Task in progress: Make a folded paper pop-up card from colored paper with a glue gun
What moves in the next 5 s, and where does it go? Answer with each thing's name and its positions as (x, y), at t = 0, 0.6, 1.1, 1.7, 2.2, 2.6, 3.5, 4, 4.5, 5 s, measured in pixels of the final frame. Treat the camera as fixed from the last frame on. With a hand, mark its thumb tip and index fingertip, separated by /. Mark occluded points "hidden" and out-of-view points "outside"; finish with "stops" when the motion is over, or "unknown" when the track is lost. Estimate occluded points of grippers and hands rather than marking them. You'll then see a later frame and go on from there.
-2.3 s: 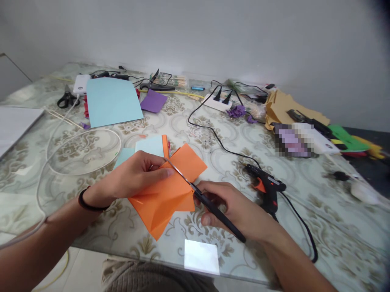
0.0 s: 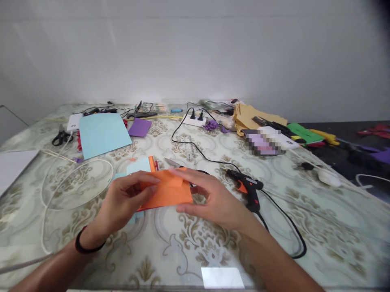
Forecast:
left hand: (157, 187)/(160, 185) (164, 197)/(167, 195) (161, 190)/(155, 180) (164, 192)/(167, 200) (160, 190)/(166, 194) (161, 199)/(167, 193) (157, 186)/(161, 189) (160, 200)/(162, 190) (159, 192)/(155, 202) (156, 190)/(157, 186)
right hand: (172, 204)/(167, 169) (173, 191)/(175, 196) (171, 183)/(185, 171) (169, 184)/(170, 189) (168, 199)/(165, 182) (166, 206)/(163, 194) (166, 186)/(163, 186) (169, 195)/(167, 192) (170, 189)/(179, 195) (172, 187)/(183, 178)

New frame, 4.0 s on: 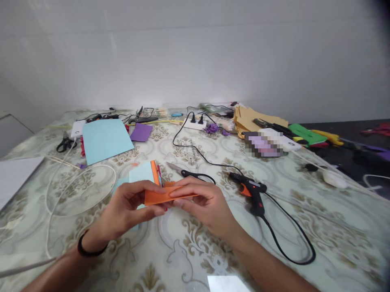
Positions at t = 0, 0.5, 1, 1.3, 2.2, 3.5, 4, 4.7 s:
folded orange paper: (166, 194) (169, 193) (170, 195) (174, 194) (175, 197) (186, 179) (177, 192) (181, 199)
light blue card with red and orange edges: (143, 173) (143, 173) (143, 173) (143, 173) (143, 173) (149, 201) (169, 215) (171, 213)
left hand: (163, 205)/(165, 195) (162, 197)/(158, 207) (159, 195)/(160, 191) (161, 199)/(167, 195) (163, 198)/(165, 208) (156, 180)/(149, 173) (161, 191)/(156, 177) (167, 212)/(163, 193)
right hand: (171, 200)/(169, 197) (173, 194)/(181, 200) (174, 192)/(185, 183) (178, 190)/(181, 187) (171, 198)/(168, 199) (187, 179)/(190, 179) (179, 192)/(179, 196) (179, 192)/(186, 206)

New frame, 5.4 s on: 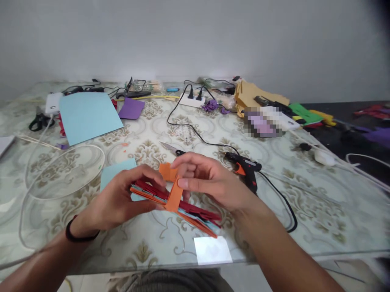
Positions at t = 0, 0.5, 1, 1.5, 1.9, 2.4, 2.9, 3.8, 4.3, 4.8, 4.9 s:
folded orange paper: (175, 195) (162, 212) (162, 209) (157, 196) (155, 196) (153, 173) (147, 185) (148, 176) (151, 186) stops
light blue card with red and orange edges: (173, 208) (180, 218) (181, 204) (173, 195) (170, 185) (181, 165) (178, 169) (175, 171) (166, 196) stops
black hot glue gun: (246, 166) (246, 166) (246, 166) (246, 166) (246, 166) (246, 166) (246, 166) (246, 166) (246, 166) (247, 162) (272, 158)
left hand: (165, 203)/(162, 187) (152, 203)/(171, 207) (158, 200)/(166, 203) (150, 191)/(166, 192) (152, 181)/(151, 163) (157, 177)/(153, 150) (158, 185)/(157, 183) (158, 174)/(155, 171) (164, 187)/(159, 193) (156, 187)/(137, 189) (152, 189)/(144, 187)
right hand: (176, 181)/(173, 172) (166, 203)/(168, 196) (168, 192)/(161, 164) (164, 190)/(162, 156) (163, 191)/(166, 151) (169, 168)/(190, 144) (163, 180)/(183, 154) (163, 171)/(181, 151) (191, 173)/(192, 182) (244, 174)/(248, 178) (257, 171)/(258, 175)

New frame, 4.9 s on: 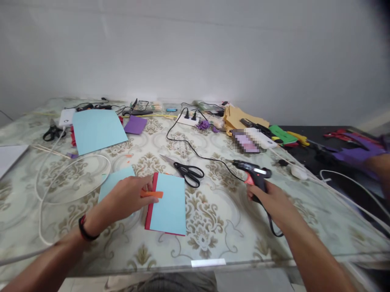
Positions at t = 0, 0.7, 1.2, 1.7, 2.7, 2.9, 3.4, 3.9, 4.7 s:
folded orange paper: (152, 194) (163, 195) (163, 198) (162, 197) (162, 195) (162, 195) (162, 195) (163, 196) (163, 192)
black hot glue gun: (255, 172) (200, 182) (198, 194) (198, 197) (196, 196) (196, 196) (201, 197) stops
left hand: (153, 196)/(146, 194) (153, 196)/(169, 196) (153, 201)/(163, 204) (158, 200)/(164, 202) (157, 198)/(161, 199) (157, 198)/(162, 199) (156, 198)/(162, 200) (156, 199)/(161, 201) (155, 196)/(165, 197)
right hand: (244, 183)/(245, 187) (190, 191)/(193, 188) (189, 202)/(193, 204) (189, 203)/(197, 206) (187, 203)/(192, 205) (188, 202)/(197, 205) (192, 202)/(202, 204) (193, 199)/(204, 202) (190, 201)/(198, 204)

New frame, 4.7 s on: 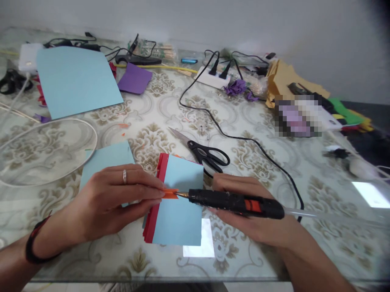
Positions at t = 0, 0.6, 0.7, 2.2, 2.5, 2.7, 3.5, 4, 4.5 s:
folded orange paper: (169, 193) (178, 187) (183, 191) (149, 163) (177, 206) (202, 242) (163, 201) (209, 172) (188, 174)
black hot glue gun: (236, 203) (273, 171) (264, 174) (235, 165) (220, 175) (214, 192) (299, 164) (331, 144) (329, 139)
left hand: (156, 197)/(172, 202) (160, 196)/(172, 199) (170, 201)/(180, 206) (153, 172)/(156, 173) unknown
right hand: (209, 203)/(224, 211) (207, 203)/(208, 187) (194, 211)/(200, 190) (201, 174)/(200, 182) (193, 181)/(210, 191) (192, 194)/(214, 210) (252, 161)/(232, 173) (287, 142)/(261, 162) (285, 139)/(259, 150)

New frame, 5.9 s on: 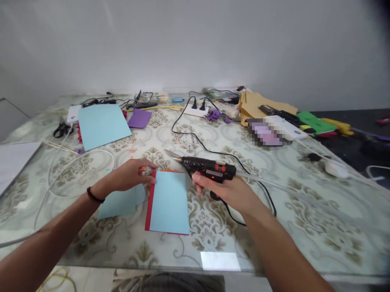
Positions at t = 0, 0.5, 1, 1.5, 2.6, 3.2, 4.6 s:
folded orange paper: (144, 170) (148, 181) (158, 195) (157, 196) (159, 191) (159, 191) (160, 194)
black hot glue gun: (209, 169) (185, 175) (187, 179) (198, 197) (194, 198) (195, 195) (192, 193)
left hand: (155, 181)/(157, 168) (147, 179)/(149, 190) (156, 194)/(162, 198) (154, 198)/(158, 204) (155, 191)/(157, 195) (155, 191)/(157, 194) (156, 195)/(162, 197)
right hand: (191, 175)/(196, 186) (170, 176)/(168, 185) (173, 183)/(170, 183) (185, 201)/(195, 206) (184, 204)/(192, 208) (185, 202)/(189, 204) (184, 201)/(195, 203)

